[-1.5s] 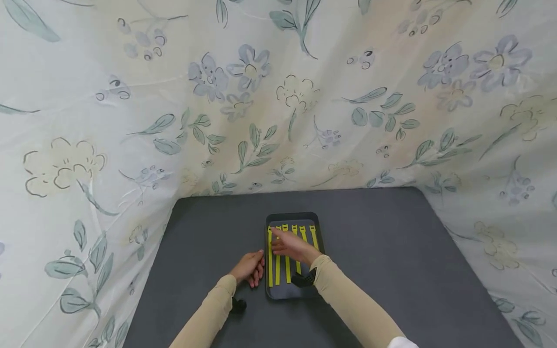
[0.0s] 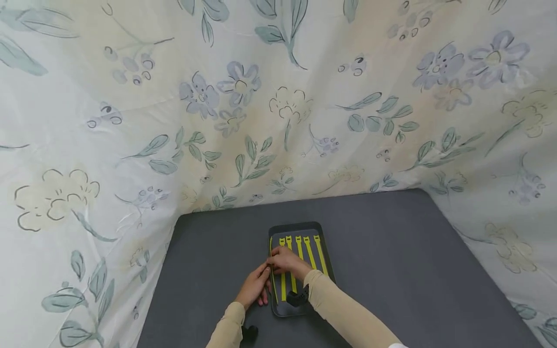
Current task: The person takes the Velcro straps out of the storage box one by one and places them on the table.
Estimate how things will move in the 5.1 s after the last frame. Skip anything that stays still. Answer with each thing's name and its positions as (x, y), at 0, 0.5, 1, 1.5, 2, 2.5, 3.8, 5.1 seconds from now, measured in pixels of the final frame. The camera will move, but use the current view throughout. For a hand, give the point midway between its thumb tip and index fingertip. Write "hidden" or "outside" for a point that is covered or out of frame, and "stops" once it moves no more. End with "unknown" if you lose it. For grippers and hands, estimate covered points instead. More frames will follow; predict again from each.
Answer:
yellow Velcro strap: (272, 270) (273, 269) (276, 262) (291, 247) (317, 238) (337, 237) (342, 258) (340, 253)
right hand: (269, 260) (272, 256) (275, 249) (291, 235) (314, 224) (335, 224) (339, 249) (339, 250)

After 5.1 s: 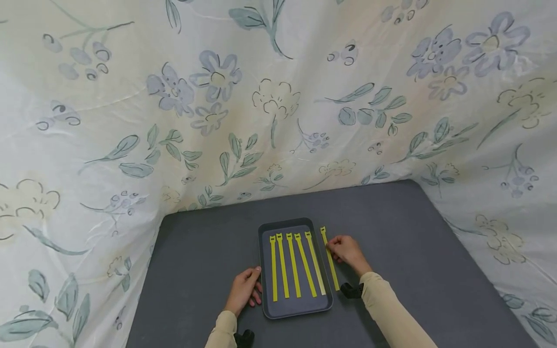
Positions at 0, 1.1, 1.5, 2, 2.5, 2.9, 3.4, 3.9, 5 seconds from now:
right hand: (330, 248) (331, 248) (333, 244) (332, 232) (310, 225) (295, 236) (286, 246) (280, 254) (268, 266)

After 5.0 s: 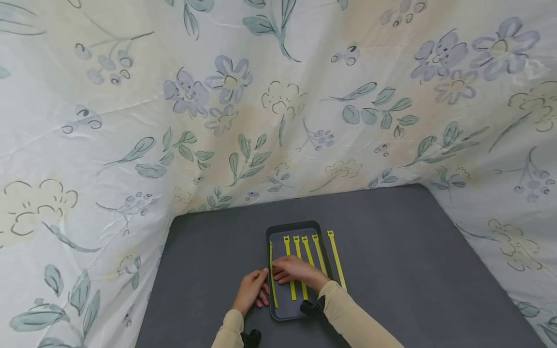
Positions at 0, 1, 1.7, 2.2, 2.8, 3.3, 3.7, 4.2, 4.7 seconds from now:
yellow Velcro strap: (272, 275) (273, 284) (272, 280) (273, 271) (278, 261) (288, 246) (298, 234) (315, 226) (333, 228)
right hand: (274, 265) (269, 274) (270, 273) (272, 262) (276, 251) (288, 236) (298, 225) (315, 216) (333, 217)

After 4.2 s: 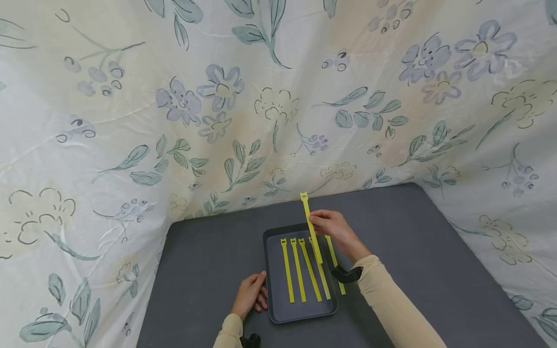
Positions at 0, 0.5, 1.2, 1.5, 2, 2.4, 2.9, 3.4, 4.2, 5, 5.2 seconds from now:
yellow Velcro strap: (312, 228) (328, 229) (347, 244) (352, 249) (352, 257) (347, 261) (346, 260) (343, 257) (342, 258) (339, 255) (338, 253)
right hand: (311, 218) (329, 219) (348, 230) (349, 236) (349, 246) stops

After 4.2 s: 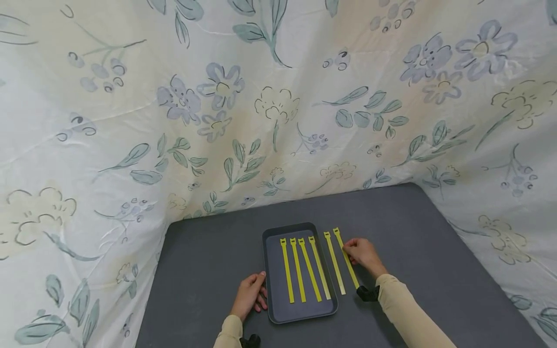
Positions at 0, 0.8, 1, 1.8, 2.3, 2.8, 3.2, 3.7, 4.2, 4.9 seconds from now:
right hand: (347, 251) (346, 250) (346, 248) (353, 238) (336, 228) (326, 231) (320, 233) (309, 241) (299, 250) (295, 253)

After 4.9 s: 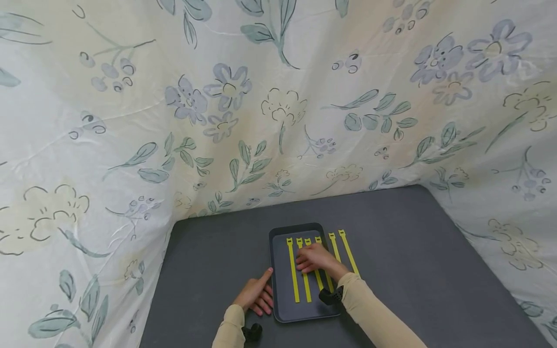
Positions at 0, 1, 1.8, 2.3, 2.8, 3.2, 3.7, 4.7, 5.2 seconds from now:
yellow Velcro strap: (293, 270) (282, 276) (276, 278) (276, 278) (276, 280) (277, 282) (279, 276) (286, 265) (294, 258)
right hand: (300, 254) (285, 262) (279, 267) (274, 270) (274, 270) (274, 269) (277, 265) (285, 253) (292, 244)

